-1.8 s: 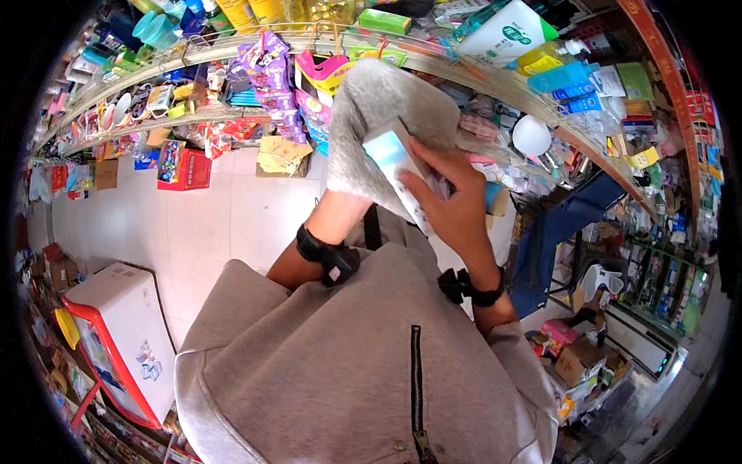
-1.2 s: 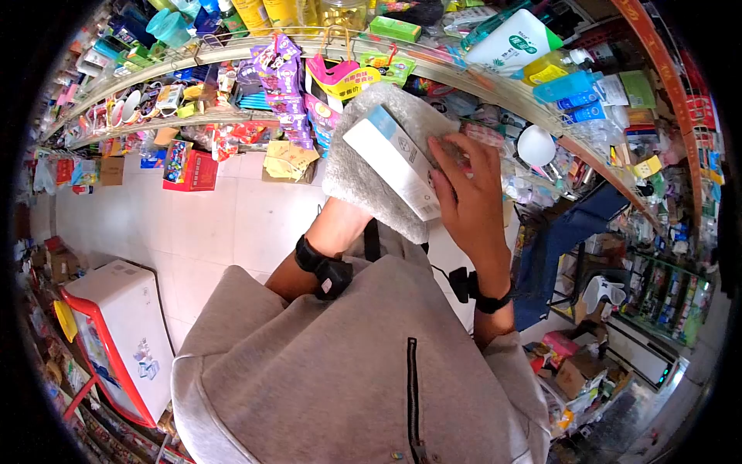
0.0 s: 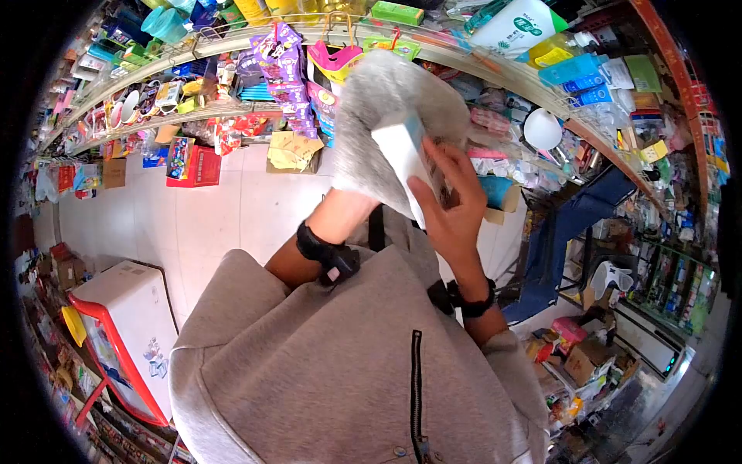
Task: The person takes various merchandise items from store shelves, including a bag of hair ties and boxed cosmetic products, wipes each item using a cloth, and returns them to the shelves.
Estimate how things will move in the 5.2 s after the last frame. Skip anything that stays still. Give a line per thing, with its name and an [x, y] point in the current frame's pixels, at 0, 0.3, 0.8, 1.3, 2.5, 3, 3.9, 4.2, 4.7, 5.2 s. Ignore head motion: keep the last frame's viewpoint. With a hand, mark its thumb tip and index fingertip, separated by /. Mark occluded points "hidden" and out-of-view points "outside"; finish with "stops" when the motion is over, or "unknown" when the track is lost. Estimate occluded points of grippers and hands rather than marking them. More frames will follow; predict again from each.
grey cleaning cloth: [392, 110] [395, 183] [367, 104] [367, 96] [399, 101] [390, 119] [389, 135] [387, 131] [363, 124] [372, 141]
white and light blue cosmetic box: [407, 162] [419, 109] [402, 147] [401, 152] [414, 129] [426, 146] [426, 160] [421, 171] [422, 174] [420, 124]
left hand: [364, 107]/[394, 94] [382, 119]/[423, 112] [338, 89]/[380, 75] [333, 76]/[378, 65] [369, 84]/[420, 80] [377, 82]/[401, 84] [377, 86]/[401, 104] [380, 85]/[394, 109] [341, 72]/[368, 66] [360, 93]/[391, 86]
right hand: [411, 184]/[423, 144] [414, 137]/[432, 98] [405, 170]/[414, 134] [405, 168]/[416, 132] [417, 157]/[441, 126] [426, 168]/[420, 140] [419, 176]/[404, 154] [418, 188]/[404, 164] [433, 205]/[437, 166] [421, 139]/[449, 91]

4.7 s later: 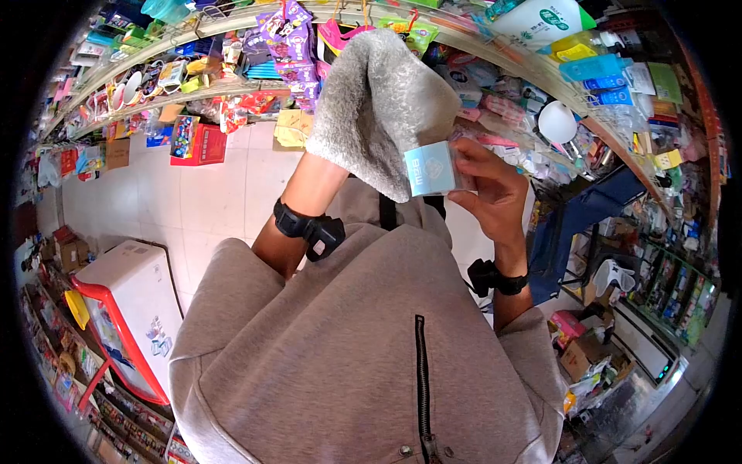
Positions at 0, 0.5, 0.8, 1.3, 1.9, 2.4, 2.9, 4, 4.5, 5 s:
grey cleaning cloth: [377, 110] [387, 129] [377, 121] [371, 102] [379, 99] [406, 118] [413, 142] [483, 119] [505, 130] [531, 150]
white and light blue cosmetic box: [438, 168] [439, 115] [456, 96] [445, 93] [458, 84] [535, 104] [591, 62] [583, 65] stops
left hand: [356, 54]/[384, 49] [375, 78]/[409, 71] [365, 82]/[397, 72] [335, 65]/[372, 48] [350, 53]/[384, 44] [387, 63]/[406, 64] [389, 111]/[401, 103] [444, 125]/[450, 110] [491, 135]/[490, 122] [499, 166]/[494, 154]
right hand: [448, 202]/[456, 162] [441, 133]/[474, 83] [486, 92]/[486, 67] [486, 85]/[470, 64] [496, 82]/[492, 61] [547, 113]/[570, 97] [595, 62]/[615, 75] [480, 169]/[489, 135] [517, 162]/[521, 146] [530, 174]/[537, 160]

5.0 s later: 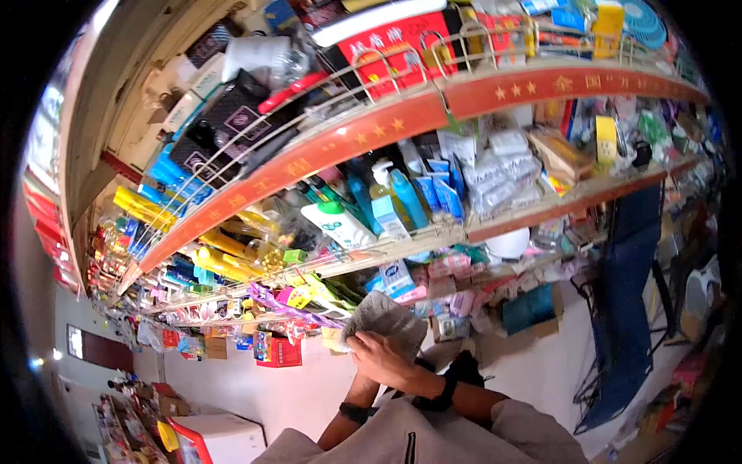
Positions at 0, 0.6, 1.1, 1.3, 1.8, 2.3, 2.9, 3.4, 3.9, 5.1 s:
grey cleaning cloth: [386, 324] [364, 347] [350, 386] [354, 388] [400, 387] [473, 389] [455, 368] [435, 362] [438, 362] [453, 362]
left hand: [371, 346]/[377, 336] [358, 365]/[368, 356] [350, 384]/[361, 377] [349, 388]/[361, 381] [389, 395]/[395, 384] [468, 408]/[459, 394] [453, 389]/[448, 376] [433, 376]/[430, 367] [451, 358]/[446, 348] [463, 371]/[455, 362]
right hand: [351, 351]/[351, 340] [333, 386]/[331, 376] [356, 382]/[379, 389] [366, 382]/[388, 391] [434, 372]/[453, 382] [519, 346]/[533, 356] [524, 241]/[528, 219] [489, 207]/[484, 187] [491, 295]/[487, 285] [525, 290]/[523, 279]

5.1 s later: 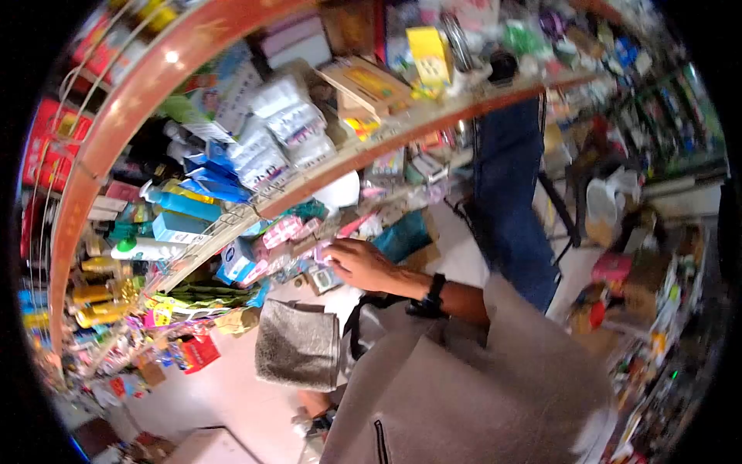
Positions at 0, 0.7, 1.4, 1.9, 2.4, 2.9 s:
grey cleaning cloth: [298, 345] [308, 334] [348, 333] [341, 360] [335, 354] [317, 312]
flat white package: [297, 49] [297, 49] [297, 49] [297, 49] [290, 39] [332, 215]
left hand: [309, 352]/[302, 342] [331, 357]/[319, 348] [365, 352]/[347, 346] [365, 374]/[348, 369] [354, 363]/[337, 357] [285, 307]/[298, 276]
right hand: [333, 266]/[326, 255] [432, 180]/[439, 177] [375, 103]/[365, 82] [309, 58]/[298, 43] [307, 16]/[301, 1] [389, 187]/[371, 182]

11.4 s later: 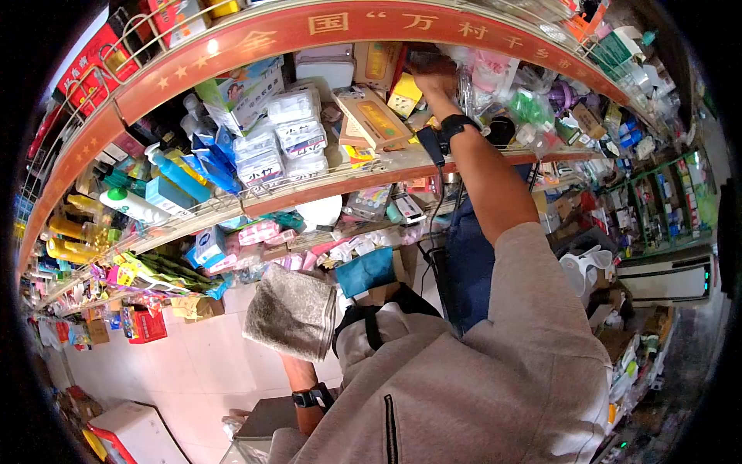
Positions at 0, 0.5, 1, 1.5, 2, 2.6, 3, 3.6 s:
grey cleaning cloth: hidden hidden hidden [280, 311] [272, 309] [293, 309] [299, 315] [303, 312]
flat blue box: hidden [463, 88] [339, 262] [338, 270] [341, 278] [303, 298] [297, 281] [296, 300]
right hand: [406, 60]/[430, 56] [498, 95]/[504, 89] [380, 267]/[378, 220] [373, 260]/[361, 222] [371, 241]/[347, 236] [297, 312]/[296, 259] [296, 268]/[285, 256] [294, 304]/[286, 283]

